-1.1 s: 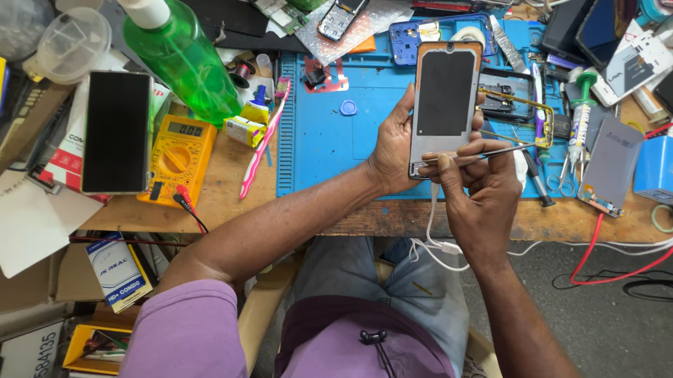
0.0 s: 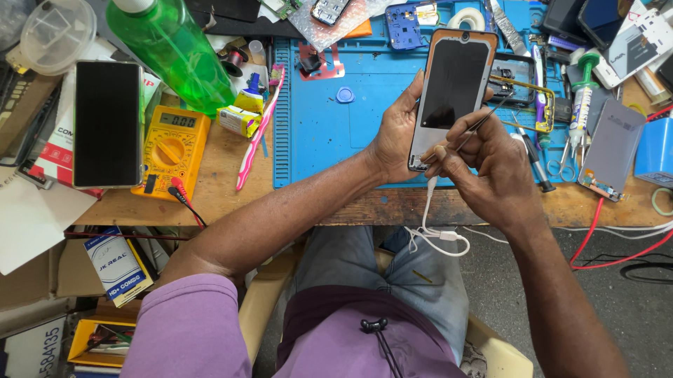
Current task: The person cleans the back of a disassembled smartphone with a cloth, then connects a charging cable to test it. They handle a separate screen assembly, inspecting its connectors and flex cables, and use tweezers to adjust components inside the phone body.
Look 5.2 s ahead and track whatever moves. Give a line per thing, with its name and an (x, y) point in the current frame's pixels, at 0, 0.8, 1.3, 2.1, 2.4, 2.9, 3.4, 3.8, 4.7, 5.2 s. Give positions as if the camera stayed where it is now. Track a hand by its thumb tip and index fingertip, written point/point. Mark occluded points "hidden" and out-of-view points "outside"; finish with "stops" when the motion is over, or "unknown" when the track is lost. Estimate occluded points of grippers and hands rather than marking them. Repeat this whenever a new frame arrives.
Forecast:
disassembled smartphone body: (452, 97) (428, 92) (441, 91) (437, 80) (428, 75) (429, 76) (427, 78) (427, 76) (434, 81) (432, 75)
white charging cable: (431, 231) (430, 234) (428, 235) (422, 244) (413, 243) (418, 246) (432, 237) stops
metal tweezers: (465, 132) (553, 164) (555, 160) (559, 154) stops
crumpled white cloth: (517, 141) (517, 141) (534, 145) (426, 121) (420, 135) (422, 140) (425, 154) (478, 134) (477, 121) (480, 122)
left hand: (420, 74)/(488, 93) (397, 58)/(460, 72) (407, 61)/(473, 80) (401, 60)/(466, 72) (391, 51)/(458, 61) (396, 51)/(467, 57) (392, 52)/(461, 58) (390, 47)/(459, 57) (395, 52)/(464, 61) (397, 56)/(458, 68)
right hand: (442, 151)/(455, 138) (536, 171)/(551, 150) (530, 153)/(526, 148) (385, 177)/(406, 127) (378, 191)/(403, 149) (385, 185)/(404, 150) (423, 160)/(423, 148) (455, 151)/(455, 142) (456, 118)/(455, 124) (462, 102)/(463, 118)

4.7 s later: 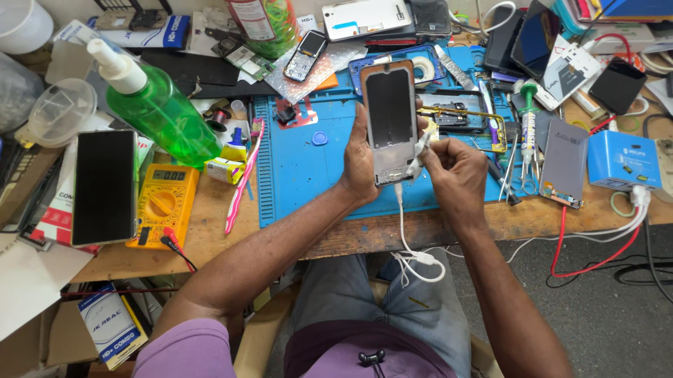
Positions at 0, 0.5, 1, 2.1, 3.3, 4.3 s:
disassembled smartphone body: (391, 122) (391, 117) (400, 138) (405, 146) (393, 126) (427, 185)
white charging cable: (413, 255) (413, 254) (415, 265) (398, 266) (409, 256) (444, 294)
crumpled white cloth: (420, 153) (418, 153) (435, 133) (465, 139) (574, 153) (574, 153)
left hand: (355, 103)/(414, 103) (359, 106)/(412, 109) (366, 112)/(420, 119) (379, 115)/(427, 119) (357, 93)/(410, 84) (408, 231)/(395, 188)
right hand: (419, 149)/(420, 155) (421, 135)/(426, 149) (422, 121)/(431, 108) (463, 148)/(478, 115) (473, 186)/(465, 182) (447, 217)/(440, 203)

